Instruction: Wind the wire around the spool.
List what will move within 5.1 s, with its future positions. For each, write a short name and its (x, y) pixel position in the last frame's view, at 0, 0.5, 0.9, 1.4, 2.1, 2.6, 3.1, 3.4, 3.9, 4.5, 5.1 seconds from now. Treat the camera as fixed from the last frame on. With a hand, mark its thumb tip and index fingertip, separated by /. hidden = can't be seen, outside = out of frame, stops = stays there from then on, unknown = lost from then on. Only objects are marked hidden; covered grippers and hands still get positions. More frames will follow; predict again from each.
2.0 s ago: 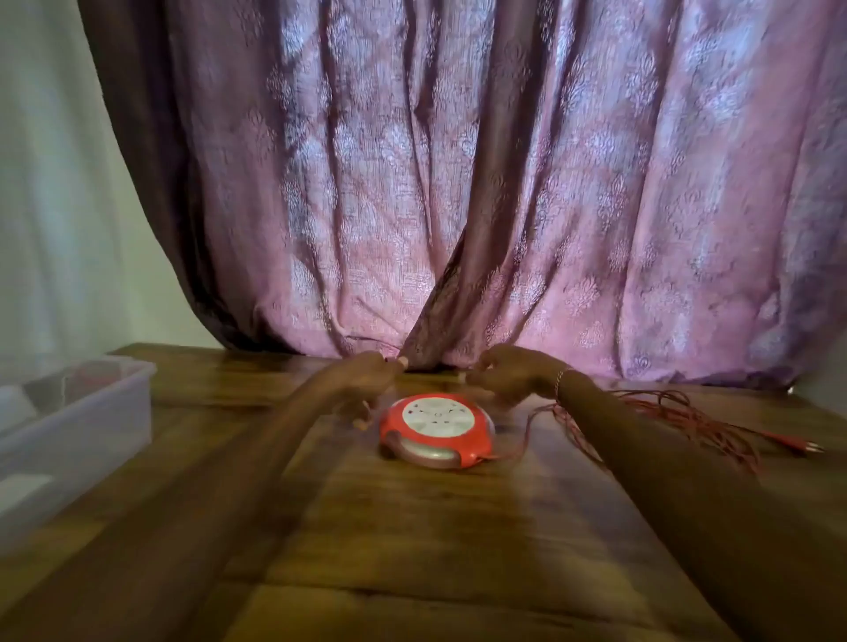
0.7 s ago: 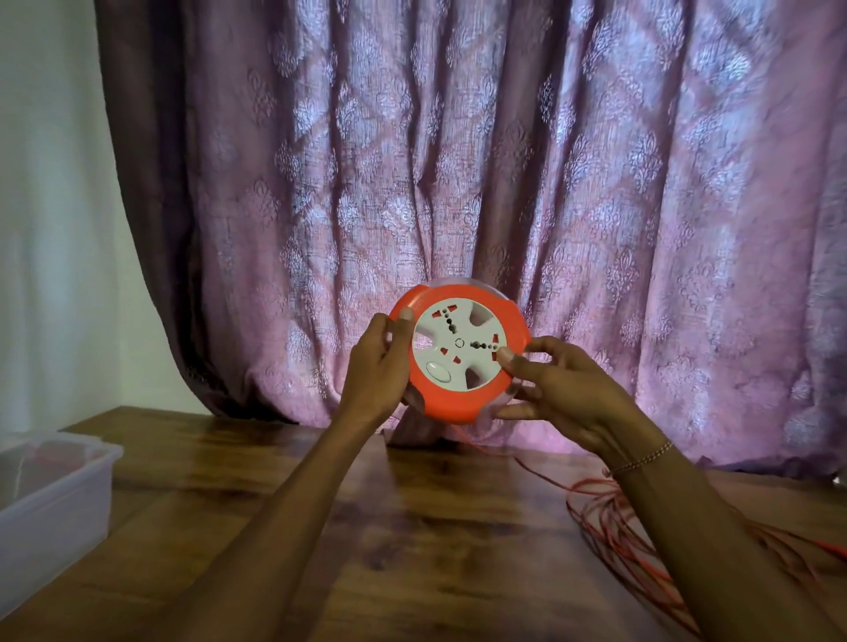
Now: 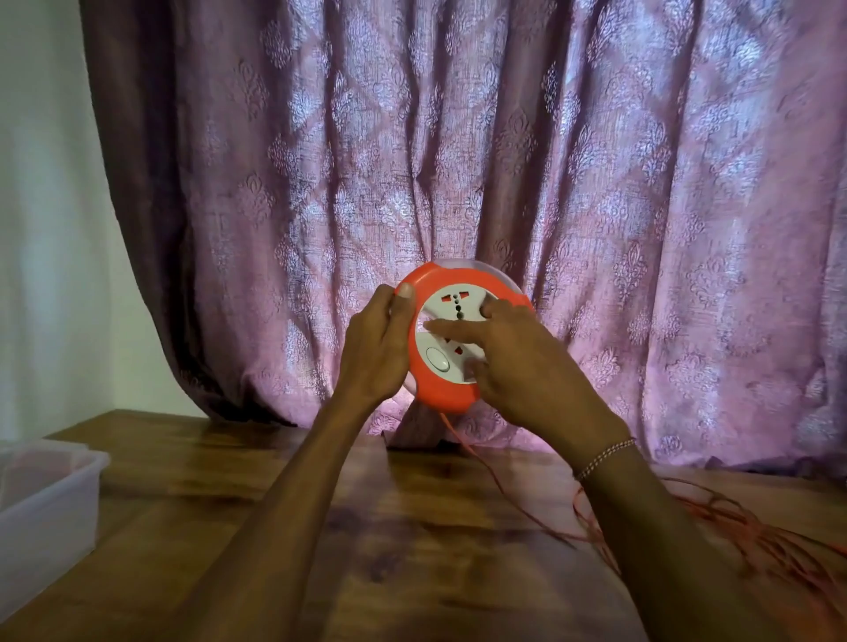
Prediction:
orange power cord: (748, 536) (739, 536) (737, 533) (740, 531) (732, 525) (744, 535) (750, 543) (758, 543) stops
right hand: (463, 365)/(426, 319) (446, 322)/(471, 294) (463, 380)/(428, 335) (452, 325)/(466, 293) (448, 334)/(465, 286) (477, 371)/(431, 336) (451, 330)/(470, 294) (486, 368)/(437, 348) (450, 327)/(474, 295) (470, 370)/(436, 321) (484, 374)/(439, 344)

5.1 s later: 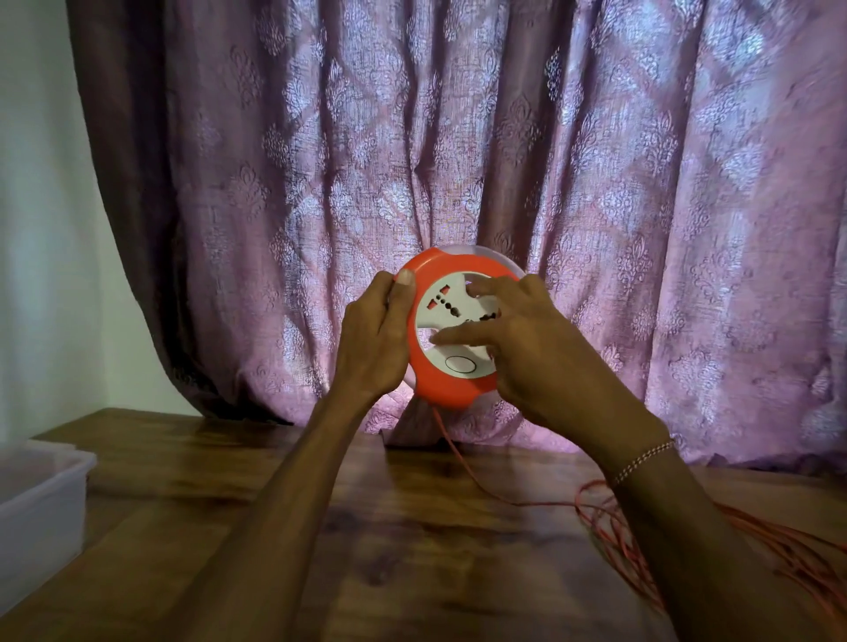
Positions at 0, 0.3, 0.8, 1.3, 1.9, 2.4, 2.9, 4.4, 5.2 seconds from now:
right hand: (486, 369)/(439, 338) (458, 355)/(446, 293) (495, 354)/(450, 338) (454, 329)/(468, 273) (480, 369)/(432, 329) (453, 322)/(472, 276) (475, 370)/(438, 332) (448, 324)/(472, 278) (450, 325)/(474, 273)

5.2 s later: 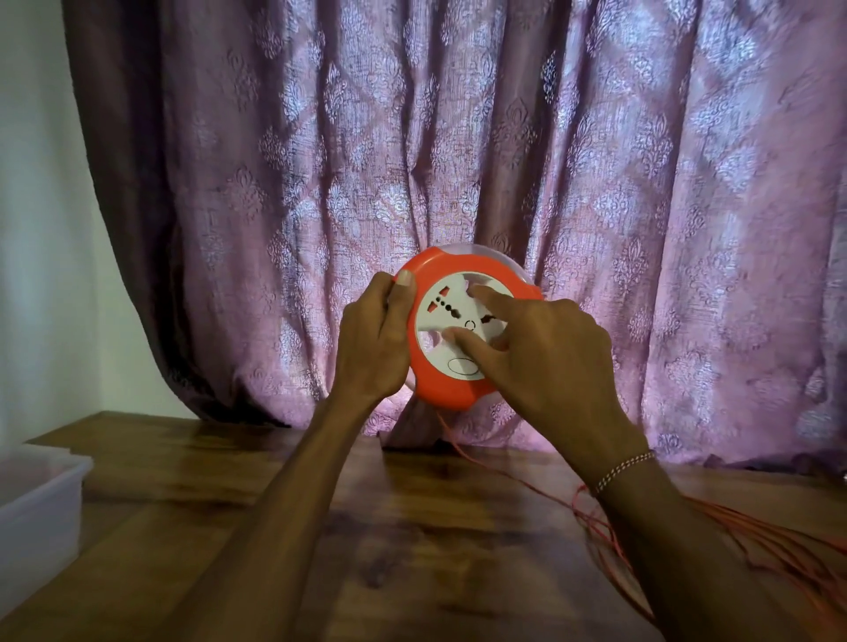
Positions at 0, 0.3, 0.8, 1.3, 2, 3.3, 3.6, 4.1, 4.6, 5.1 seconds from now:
right hand: (448, 328)/(472, 275) (486, 362)/(453, 330) (444, 343)/(457, 278) (486, 358)/(436, 349) (471, 323)/(468, 295) (482, 374)/(433, 336) (467, 351)/(435, 311) (494, 316)/(478, 305) (479, 352)/(442, 316) (498, 327)/(470, 309)

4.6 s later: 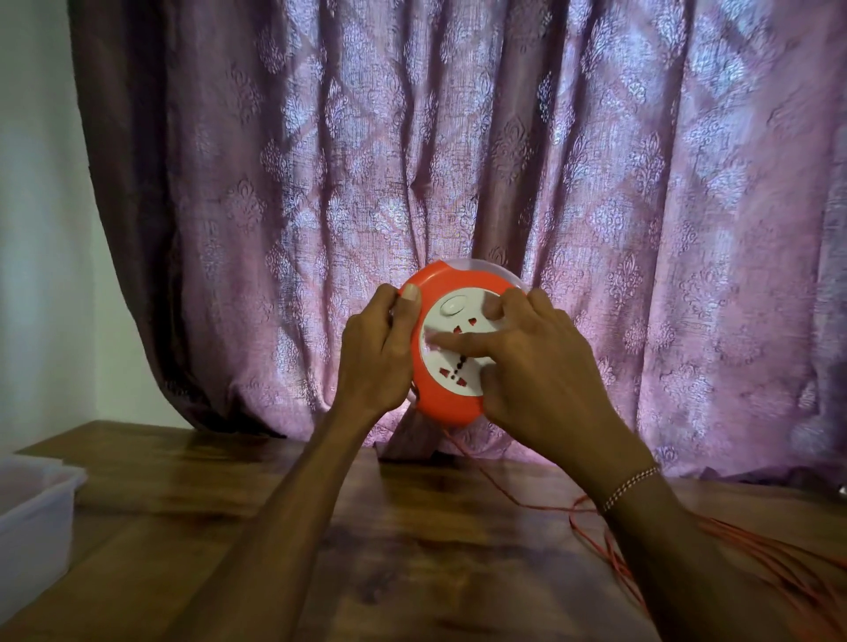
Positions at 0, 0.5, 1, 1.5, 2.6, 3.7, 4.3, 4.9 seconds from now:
right hand: (477, 365)/(440, 329) (496, 340)/(468, 322) (469, 371)/(441, 320) (464, 356)/(456, 333) (491, 371)/(450, 349) (479, 383)/(435, 345) (478, 360)/(450, 330) (446, 351)/(460, 295)

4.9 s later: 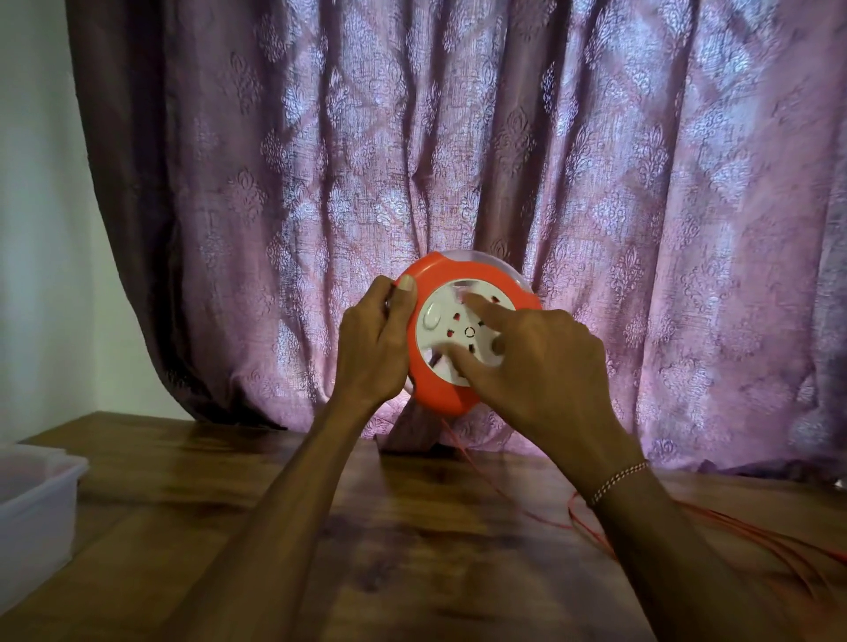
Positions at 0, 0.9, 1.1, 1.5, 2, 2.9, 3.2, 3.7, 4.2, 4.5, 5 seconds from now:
orange power cord: (748, 529) (756, 532) (752, 530) (751, 532) (750, 528) (751, 530) (750, 530) (746, 528) (597, 537) (598, 536) (577, 512)
right hand: (448, 342)/(463, 286) (459, 362)/(448, 303) (455, 329)/(466, 286) (479, 370)/(437, 343) (451, 335)/(462, 285) (441, 351)/(458, 286) (466, 339)/(460, 311) (479, 361)/(437, 326) (482, 324)/(467, 302) (483, 382)/(439, 342) (450, 364)/(466, 286)

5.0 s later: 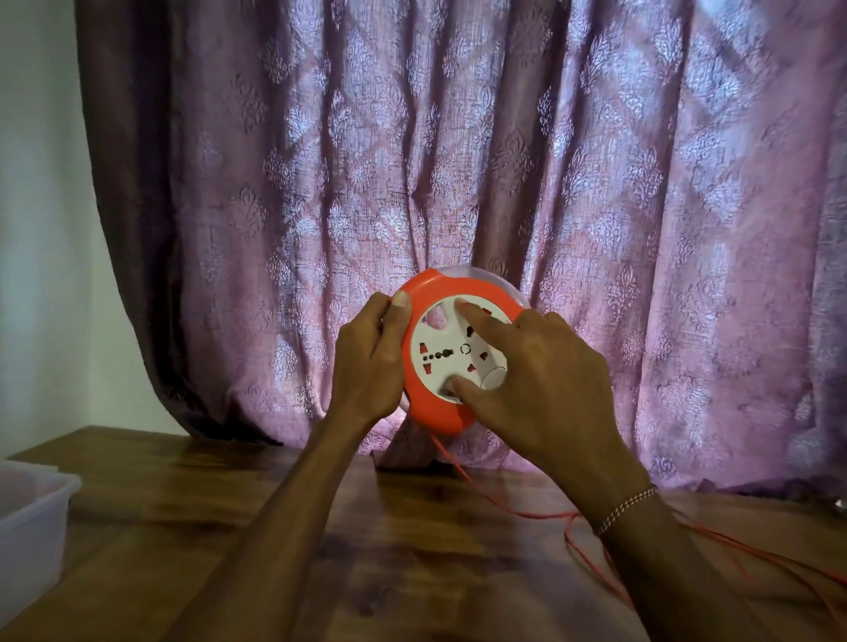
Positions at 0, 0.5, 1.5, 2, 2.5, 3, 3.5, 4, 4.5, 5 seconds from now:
orange power cord: (576, 536) (573, 539) (567, 539) (567, 543) (567, 547) (547, 580) (543, 565) (560, 514) (559, 513) (565, 542)
left hand: (404, 289)/(399, 331) (389, 281)/(391, 322) (411, 292)/(403, 336) (403, 289)/(394, 335) stops
right hand: (448, 383)/(464, 305) (460, 355)/(449, 316) (456, 382)/(444, 323) (485, 372)/(447, 355) (472, 376)/(438, 329) (478, 342)/(464, 329) (474, 387)/(438, 341) (463, 348)/(470, 322) (473, 380)/(438, 345) (466, 344)/(467, 316)

